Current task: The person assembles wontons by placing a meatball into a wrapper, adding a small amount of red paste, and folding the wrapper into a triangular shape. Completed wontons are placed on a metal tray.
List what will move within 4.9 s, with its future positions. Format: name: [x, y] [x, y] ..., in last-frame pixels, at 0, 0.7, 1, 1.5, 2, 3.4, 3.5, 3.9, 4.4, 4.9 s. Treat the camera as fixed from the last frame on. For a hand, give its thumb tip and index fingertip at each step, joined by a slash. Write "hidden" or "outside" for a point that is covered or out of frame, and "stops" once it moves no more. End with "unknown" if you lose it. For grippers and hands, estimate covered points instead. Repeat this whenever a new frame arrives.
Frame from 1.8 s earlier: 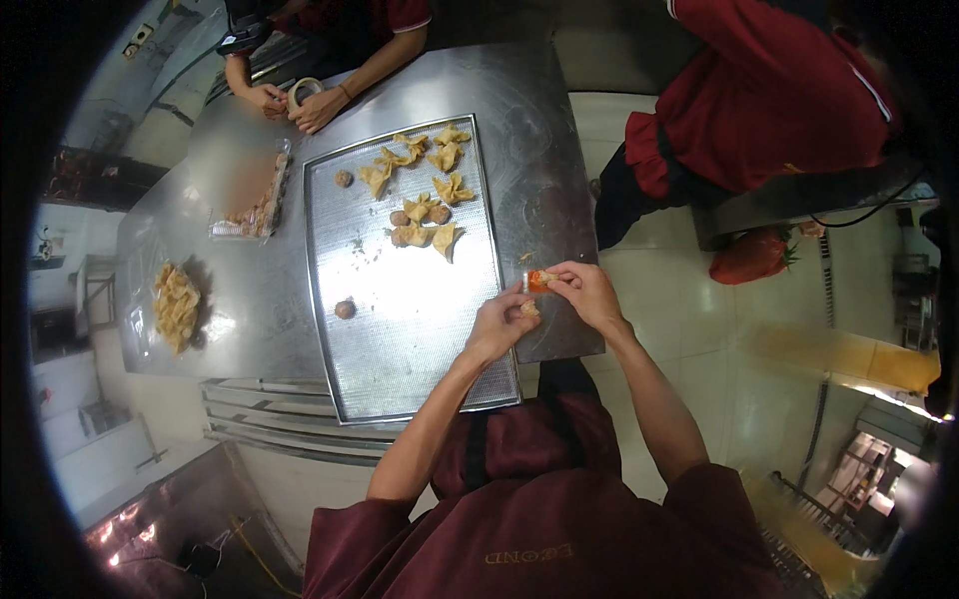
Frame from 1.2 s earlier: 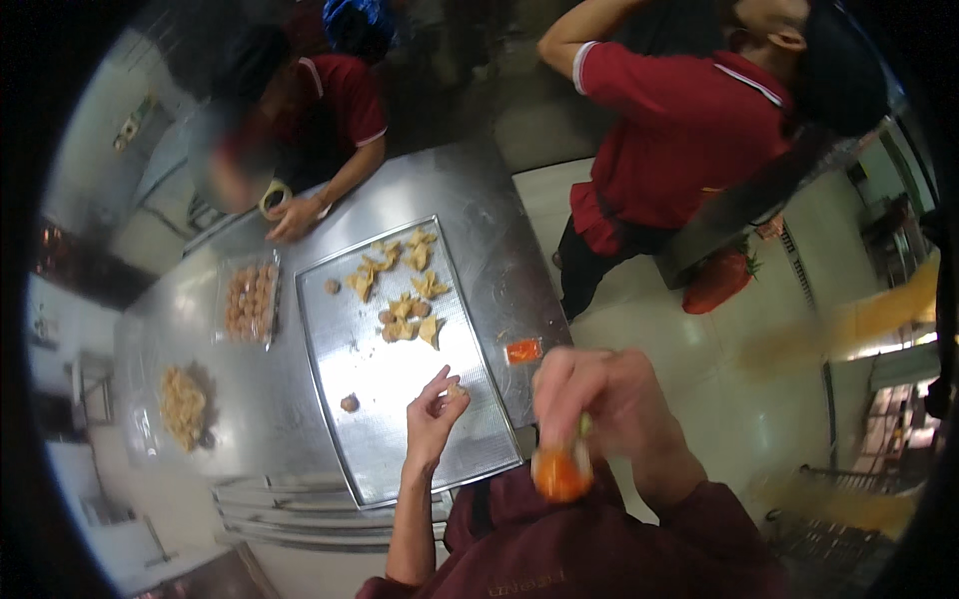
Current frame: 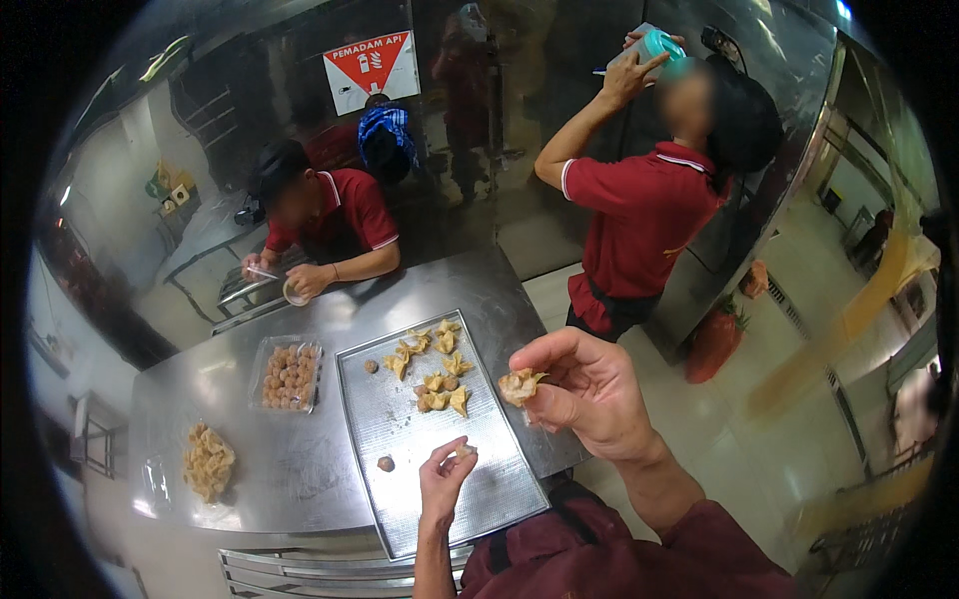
fried meatball piece: [520, 386] outside hidden hidden hidden hidden hidden hidden hidden hidden
fried meatball piece: [465, 451] [457, 453] [449, 452] [443, 442] [468, 447] [466, 452] [468, 453] [469, 444] [490, 432] [515, 428]
small torn meatball morsel: hidden hidden hidden hidden hidden hidden hidden hidden [520, 438] [551, 396]
left hand: [475, 458]/[465, 440] [468, 462]/[457, 444] [461, 462]/[445, 445] [442, 457]/[439, 439] [465, 464]/[455, 433] [465, 464]/[441, 442] [466, 465]/[443, 445] [465, 455]/[449, 439] [479, 441]/[473, 430] [516, 432]/[514, 426]
right hand: [526, 400]/[516, 370] outside [488, 531]/[524, 485] [456, 476]/[438, 432] [476, 465]/[463, 429] [478, 466]/[475, 442] [481, 466]/[479, 443] [487, 457]/[488, 439] [514, 453]/[520, 430] [553, 400]/[552, 390]

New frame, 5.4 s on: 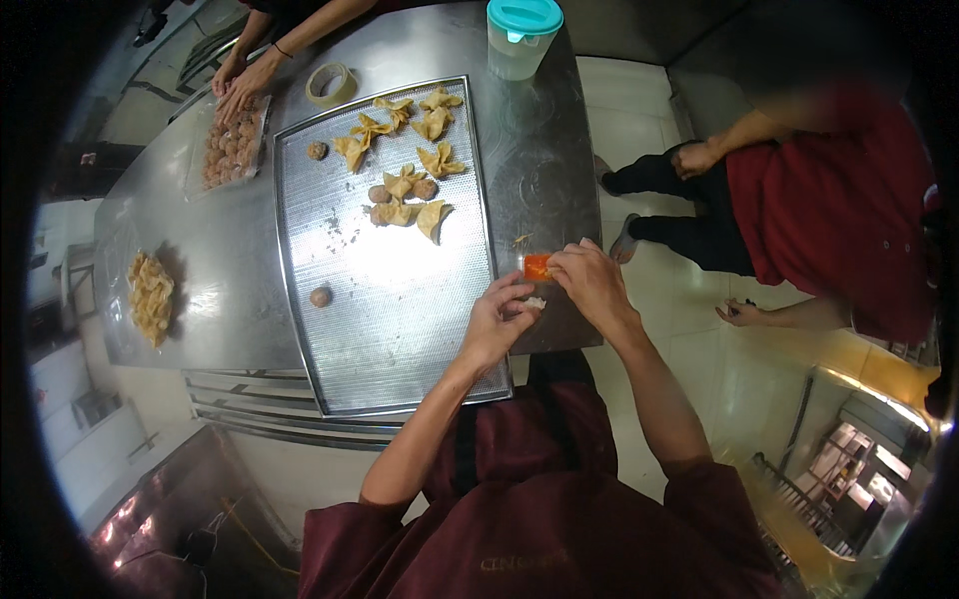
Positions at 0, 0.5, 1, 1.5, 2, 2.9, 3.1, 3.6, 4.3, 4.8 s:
fried meatball piece: [535, 302] [534, 303] [534, 301] [516, 307] [457, 333] [535, 375] [534, 400] [555, 332] [572, 275] [560, 270]
small torn meatball morsel: [550, 268] [544, 270] [537, 273] [561, 271] [668, 569] hidden hidden hidden hidden hidden
left hand: [536, 313]/[533, 291] [535, 311]/[530, 283] [535, 309]/[526, 281] [516, 320]/[510, 286] [463, 342]/[456, 298] [528, 399]/[536, 344] [527, 410]/[537, 373] [546, 394]/[539, 359] [521, 300]/[511, 274] [532, 275]/[522, 265]
right hand: [557, 272]/[556, 264] [547, 274]/[544, 267] [543, 276]/[542, 263] [567, 282]/[565, 263] [666, 582]/[712, 537] outside [558, 484]/[594, 455] [564, 426]/[578, 398] [576, 281]/[579, 265] [561, 276]/[569, 265]

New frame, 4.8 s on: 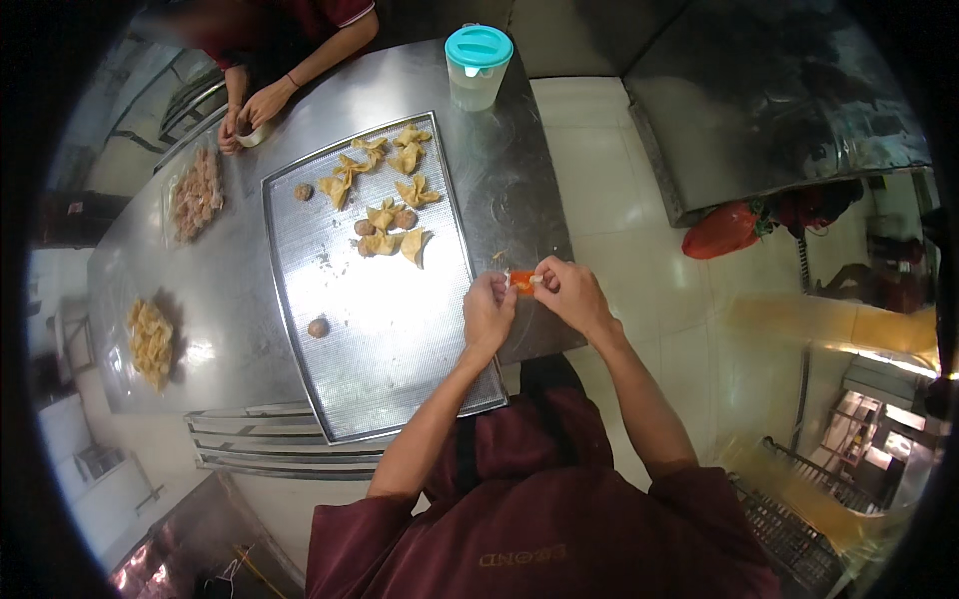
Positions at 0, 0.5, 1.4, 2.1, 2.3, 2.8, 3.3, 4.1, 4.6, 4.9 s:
fried meatball piece: [536, 279] [541, 274] [524, 283] [519, 283] [516, 282] [526, 284] [560, 298] hidden hidden hidden
left hand: [512, 288]/[502, 280] [507, 285]/[502, 275] [506, 288]/[500, 276] [508, 293]/[506, 284] [510, 293]/[507, 283] [509, 295]/[502, 282] [462, 317]/[454, 303] [429, 325]/[421, 309] [429, 358]/[425, 344] [393, 360]/[380, 347]
right hand: [538, 284]/[545, 274] [544, 277]/[542, 268] [525, 284]/[535, 283] [520, 285]/[528, 280] [519, 284]/[526, 278] [532, 285]/[535, 277] [570, 317]/[570, 288] unknown

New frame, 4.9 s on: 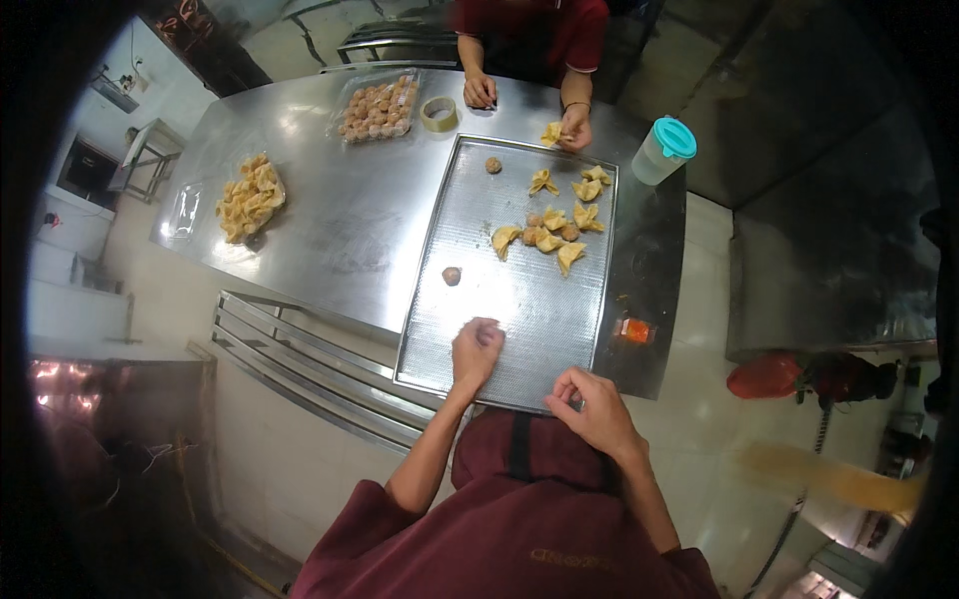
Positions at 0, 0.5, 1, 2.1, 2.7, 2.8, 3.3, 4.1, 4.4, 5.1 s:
round fried meatball: [451, 276] [490, 306] [537, 343] [527, 298] [504, 289] [504, 288] [580, 329] [600, 360] [601, 359] [599, 348]
left hand: [498, 337]/[490, 322] [459, 280]/[453, 263] [545, 348]/[545, 333] [531, 304]/[534, 289] [512, 296]/[518, 284] [514, 293]/[520, 281] [575, 340]/[578, 305] [595, 366]/[600, 340] [590, 365]/[596, 342] [592, 356]/[593, 329]
right hand: [553, 399]/[559, 394] [546, 398]/[551, 389] [545, 370]/[560, 337] [565, 345]/[576, 314] [540, 332]/[554, 305] [536, 334]/[553, 301] [588, 361]/[608, 316] [606, 377]/[617, 355] [605, 376]/[614, 354] [604, 373]/[618, 344]

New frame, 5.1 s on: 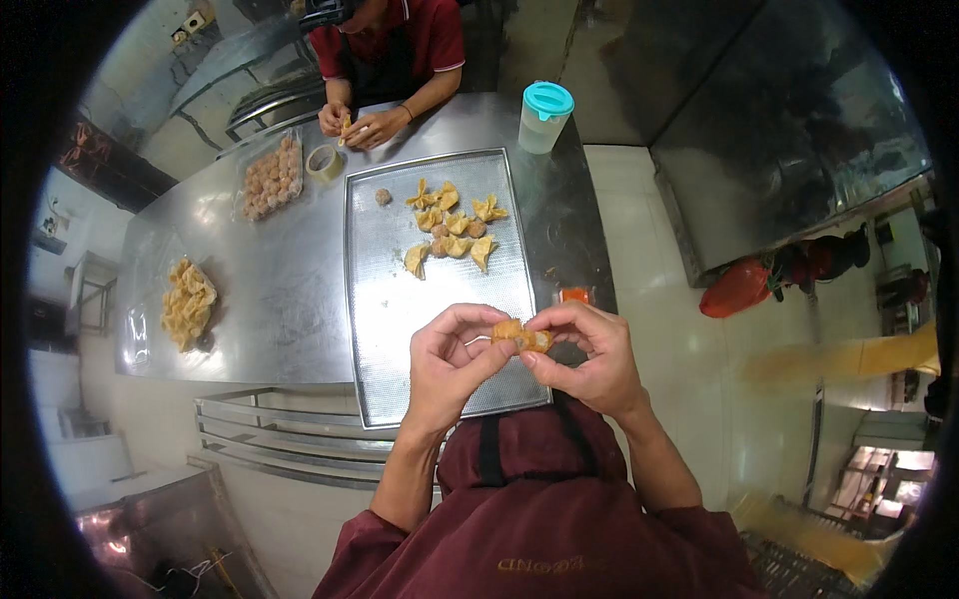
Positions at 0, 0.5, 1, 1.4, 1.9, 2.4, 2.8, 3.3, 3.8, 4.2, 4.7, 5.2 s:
round fried meatball: [515, 335] [515, 320] [521, 314] [498, 337] [501, 341] [488, 339] stops
fried meatball half: hidden hidden [565, 335] [611, 329] [608, 283] [578, 296] [571, 302] [567, 301] [616, 277] [720, 290] hidden hidden
left hand: [508, 347]/[501, 320] [493, 323]/[499, 299] [501, 315]/[509, 294] [496, 340]/[494, 333] [500, 342]/[493, 331] [558, 305]/[551, 306] [554, 308]/[550, 309] [553, 305]/[553, 310] [525, 315]/[521, 313] [490, 315]/[484, 308] [472, 320]/[468, 315] [481, 344]/[474, 317]
right hand: [528, 358]/[532, 325] [538, 351]/[547, 317] [565, 353]/[571, 324] [610, 350]/[614, 315] [612, 289]/[609, 276] [585, 297]/[582, 292] [577, 304]/[577, 301] [574, 300]/[569, 292] [623, 284]/[617, 269] [721, 305]/[721, 259] unknown

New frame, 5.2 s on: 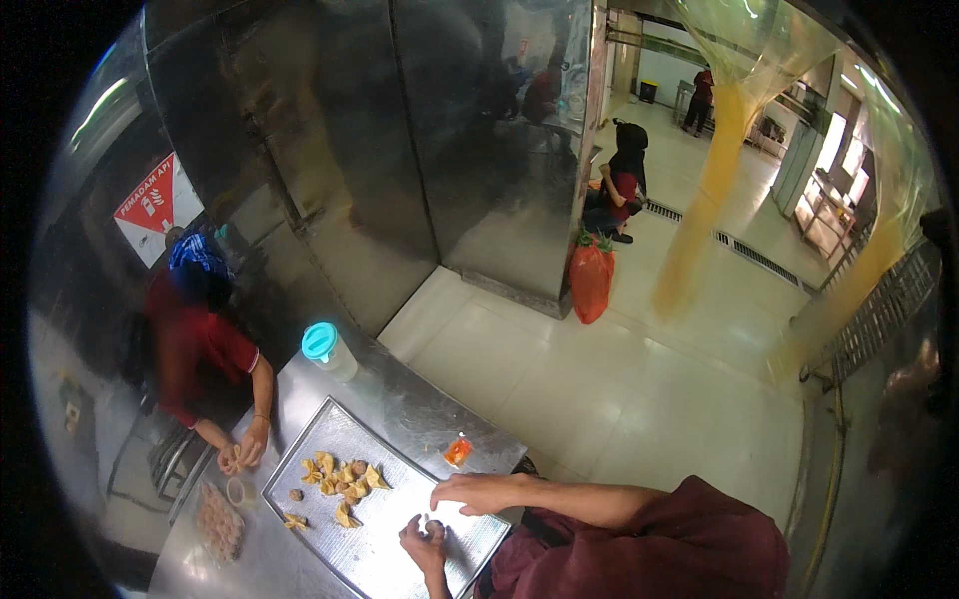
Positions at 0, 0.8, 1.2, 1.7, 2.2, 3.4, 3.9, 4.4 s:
round fried meatball: [433, 526] [398, 502] [406, 510] stops
left hand: [439, 528]/[417, 518] [412, 515]/[372, 491] [415, 526]/[379, 510] [413, 526]/[387, 506] [408, 527]/[390, 514] [407, 526]/[386, 508] [408, 527]/[389, 510] [396, 525]/[385, 508]
right hand: [454, 511]/[433, 505] [416, 506]/[393, 483] [420, 516]/[403, 496] [416, 520]/[403, 500] [415, 519]/[407, 505] [417, 511]/[401, 498] [420, 519]/[404, 502] [422, 517]/[406, 501]

